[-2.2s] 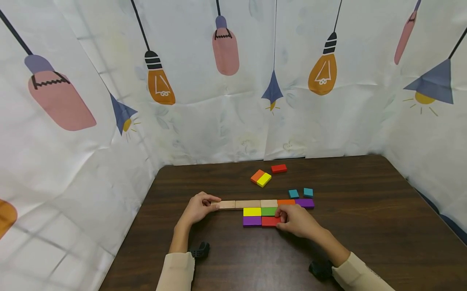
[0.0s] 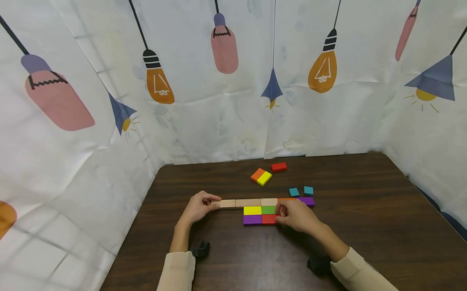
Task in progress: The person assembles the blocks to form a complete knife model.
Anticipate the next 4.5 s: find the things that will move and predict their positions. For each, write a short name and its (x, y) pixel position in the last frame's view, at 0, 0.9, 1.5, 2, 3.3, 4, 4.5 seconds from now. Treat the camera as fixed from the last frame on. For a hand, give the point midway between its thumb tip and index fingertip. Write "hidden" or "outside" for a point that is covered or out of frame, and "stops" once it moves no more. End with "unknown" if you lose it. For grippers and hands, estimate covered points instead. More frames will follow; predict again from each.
red rectangular block: (279, 167) (279, 167) (279, 167) (279, 169) (290, 192) (294, 214) (293, 219)
right hand: (271, 219) (280, 171) (279, 167) (277, 171) (290, 196) (293, 217) (292, 221)

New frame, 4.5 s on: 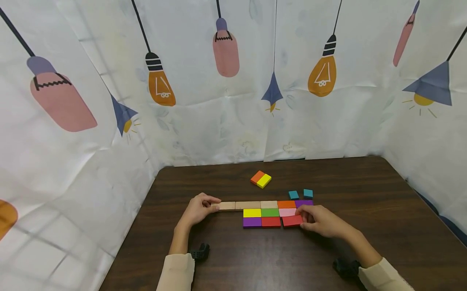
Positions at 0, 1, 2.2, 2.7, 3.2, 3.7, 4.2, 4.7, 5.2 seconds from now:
small teal square block: (308, 193) (308, 193) (308, 193) (308, 193) (308, 193) (308, 193) (309, 194) (321, 194) (324, 204)
right hand: (292, 223) (292, 227) (290, 225) (290, 226) (296, 214) (306, 195) (304, 194) (318, 196) (321, 206)

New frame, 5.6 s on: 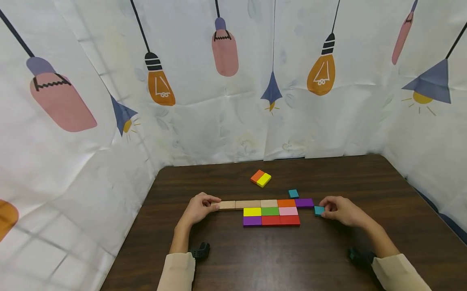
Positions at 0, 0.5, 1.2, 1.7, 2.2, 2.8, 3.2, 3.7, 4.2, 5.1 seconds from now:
small teal square block: (320, 211) (316, 214) (307, 212) (302, 212) stops
right hand: (316, 214) (313, 217) (304, 215) (300, 215) (299, 215) (299, 214) (298, 209) (282, 188) (264, 177) (260, 180)

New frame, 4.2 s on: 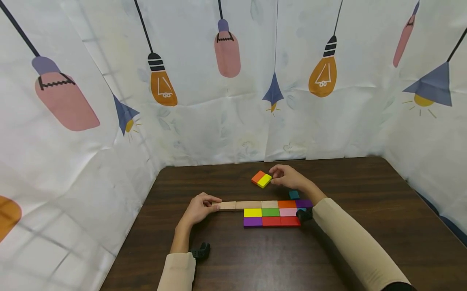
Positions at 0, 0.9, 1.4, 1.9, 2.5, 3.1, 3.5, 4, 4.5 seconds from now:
yellow rectangular block: (265, 181) (264, 183) (262, 185) (262, 186) (266, 185) (274, 198) (275, 210) (268, 227) (263, 232)
right hand: (265, 178) (261, 180) (261, 184) (261, 186) (266, 185) (275, 201) (277, 215) (269, 231) (264, 236)

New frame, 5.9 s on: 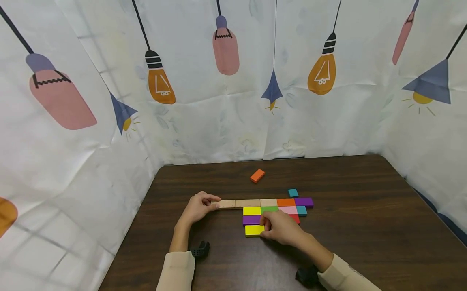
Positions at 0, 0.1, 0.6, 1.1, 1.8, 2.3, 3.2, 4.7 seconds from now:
orange rectangular block: (258, 175) (258, 175) (258, 175) (258, 175) (258, 175) (258, 175) (256, 179) (273, 193)
right hand: (254, 235) (254, 235) (252, 235) (252, 227) (259, 179) (256, 172) (255, 180) (273, 195)

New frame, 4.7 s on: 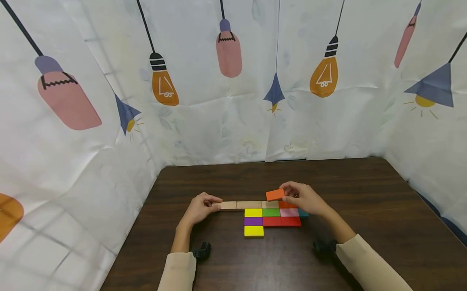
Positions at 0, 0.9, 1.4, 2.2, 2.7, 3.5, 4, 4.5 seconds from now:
orange rectangular block: (275, 195) (279, 223) (276, 229) (276, 232) stops
right hand: (275, 196) (279, 225) (276, 230) (278, 235) (275, 235) (274, 235) (274, 231) (291, 197)

